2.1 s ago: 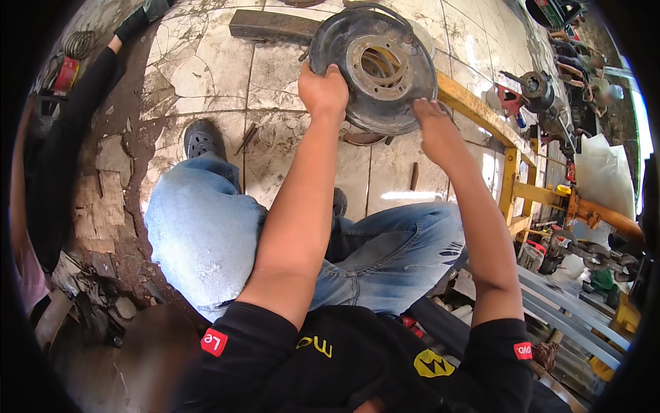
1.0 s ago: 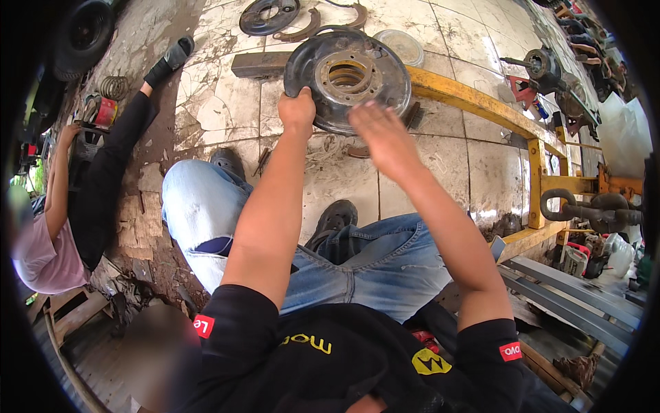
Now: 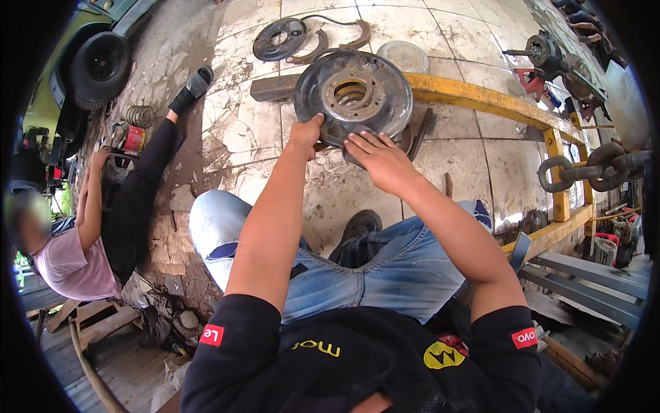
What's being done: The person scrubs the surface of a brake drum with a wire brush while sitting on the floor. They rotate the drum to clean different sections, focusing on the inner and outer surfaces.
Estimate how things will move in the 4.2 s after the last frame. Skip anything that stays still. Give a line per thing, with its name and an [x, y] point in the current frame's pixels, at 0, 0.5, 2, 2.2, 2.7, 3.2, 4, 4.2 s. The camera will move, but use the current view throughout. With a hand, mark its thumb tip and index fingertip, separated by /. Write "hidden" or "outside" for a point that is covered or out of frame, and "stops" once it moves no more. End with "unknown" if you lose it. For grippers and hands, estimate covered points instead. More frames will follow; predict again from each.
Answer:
wire brush: [421, 134] [421, 134] hidden [435, 113] [356, 127] [420, 104] [434, 93] [371, 121]
brown sandpaper piece: [353, 155] [386, 129] [404, 178] stops
left hand: [321, 114]/[323, 122] [324, 112]/[326, 121] [320, 109]/[325, 111] [319, 104]/[322, 109] [322, 103]/[321, 111] [327, 103]/[323, 110] [321, 104]/[317, 111] [321, 104]/[317, 110]
right hand: [368, 152]/[354, 136] [401, 138]/[388, 121] [434, 142]/[429, 152] [444, 125]/[441, 135] [397, 161]/[395, 143] [448, 133]/[447, 110] [440, 122]/[454, 116] [389, 154]/[406, 137]

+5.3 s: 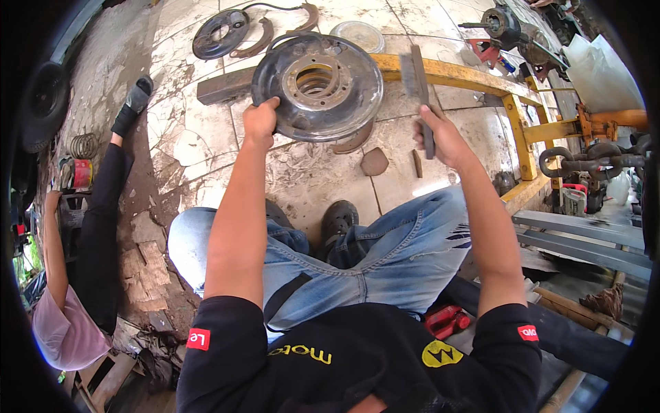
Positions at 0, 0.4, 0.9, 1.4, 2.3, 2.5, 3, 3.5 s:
round black metal brake drum plate: [317, 86] [318, 88] [316, 93] [318, 94] [322, 80] [325, 76] [325, 80] [333, 76]
wire brush: [421, 95] [409, 94] [394, 126] [388, 130] [369, 140] [369, 140] hidden hidden
brown sandpaper piece: [374, 162] [374, 162] [374, 162] [373, 170] [409, 113] [383, 122] [320, 148] [322, 142]
left hand: [276, 96]/[276, 103] [276, 99]/[275, 105] [274, 103]/[270, 107] [275, 104]/[275, 105] [298, 100]/[299, 103] [302, 98]/[304, 100] [306, 100]/[309, 104] [312, 97]/[312, 104]
right hand: [421, 108]/[414, 113] [416, 100]/[401, 103] [382, 134]/[383, 135] [384, 147]/[400, 144] [402, 112]/[405, 99] [370, 127]/[365, 106] [344, 155]/[336, 115] [348, 143]/[344, 105]

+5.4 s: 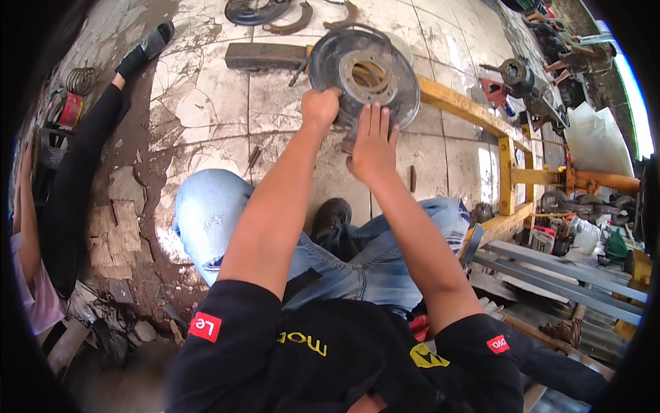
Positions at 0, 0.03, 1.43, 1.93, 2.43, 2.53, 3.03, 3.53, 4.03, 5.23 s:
brown sandpaper piece: [352, 139] [353, 140] [358, 140] [355, 146] [353, 142] [355, 141] [353, 145] [359, 147] [360, 143] [388, 115]
left hand: [340, 91]/[338, 96] [340, 91]/[337, 96] [343, 89]/[339, 95] [341, 88]/[337, 93] [341, 87]/[335, 92] [340, 86]/[334, 91] [340, 89]/[334, 91] [339, 87]/[335, 92] [340, 87]/[337, 94] [336, 85]/[332, 82]
right hand: [363, 147]/[373, 108] [364, 146]/[373, 107] [357, 160]/[370, 111] [354, 166]/[369, 115] [351, 162]/[367, 115] [351, 164]/[367, 117] [345, 162]/[366, 115] [350, 165]/[372, 119] [347, 162]/[372, 118] [371, 144]/[372, 108]

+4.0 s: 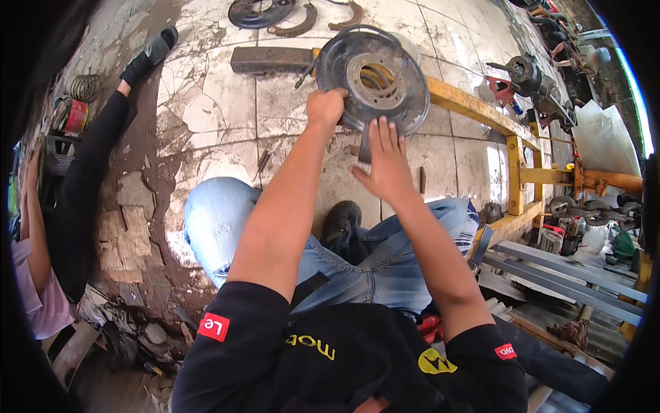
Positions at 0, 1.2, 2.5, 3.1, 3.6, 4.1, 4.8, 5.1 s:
brown sandpaper piece: [366, 147] [394, 118] [380, 123] [382, 125] [377, 130] [379, 124] stops
right hand: [354, 166]/[378, 121] [378, 147]/[378, 111] [361, 150]/[365, 115] [364, 148]/[364, 118] [358, 151]/[362, 119] [356, 151]/[361, 117] [365, 150]/[364, 118] [368, 146]/[367, 119]

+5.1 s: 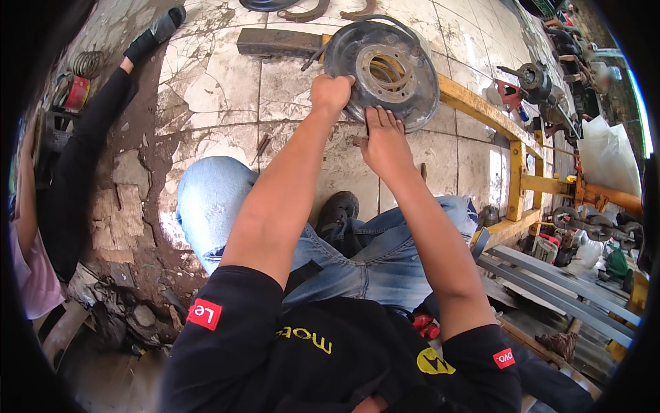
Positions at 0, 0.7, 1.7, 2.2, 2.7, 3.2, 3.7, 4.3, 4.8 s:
brown sandpaper piece: [382, 116] [383, 124] hidden hidden [394, 122] [385, 118] [383, 120] [379, 117] [378, 123]
left hand: [351, 80]/[342, 84] [346, 81]/[337, 86] [343, 80]/[333, 76] [332, 72]/[331, 76] [339, 72]/[337, 85] [338, 68]/[336, 81] [337, 66]/[336, 84] [335, 59]/[334, 86] [334, 61]/[344, 86]
right hand: [371, 138]/[372, 111] [363, 147]/[368, 116] [400, 133]/[401, 108] [379, 129]/[383, 108] [367, 142]/[372, 117] [360, 139]/[362, 114] [351, 145]/[357, 110] stops

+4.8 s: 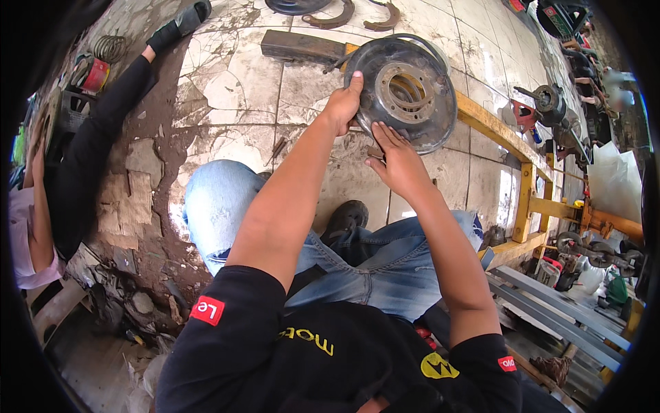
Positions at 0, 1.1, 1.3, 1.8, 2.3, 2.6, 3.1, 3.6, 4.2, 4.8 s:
round black metal brake drum plate: [401, 94] [408, 95] [410, 92] [396, 94] [339, 89] [318, 92] [327, 88] stops
brown sandpaper piece: [396, 135] [457, 137] [456, 137] [450, 136] [412, 105] [397, 99] [380, 112] [361, 128] [341, 148] [361, 148]
left hand: [357, 69]/[365, 95] [371, 100]/[368, 100] [367, 75]/[362, 70] [356, 94]/[354, 90] [293, 105]/[290, 101] [274, 116]/[271, 111] [290, 102]/[290, 103] [290, 100]/[288, 103] [284, 99]/[280, 100] [284, 97]/[280, 97]
right hand: [365, 157]/[375, 120] [446, 137]/[451, 126] [445, 136]/[457, 125] [433, 129]/[434, 124] [389, 109]/[391, 100] [374, 104]/[375, 94] [379, 142]/[369, 113] [382, 144]/[355, 120] [378, 135]/[361, 109] [376, 161]/[355, 131]

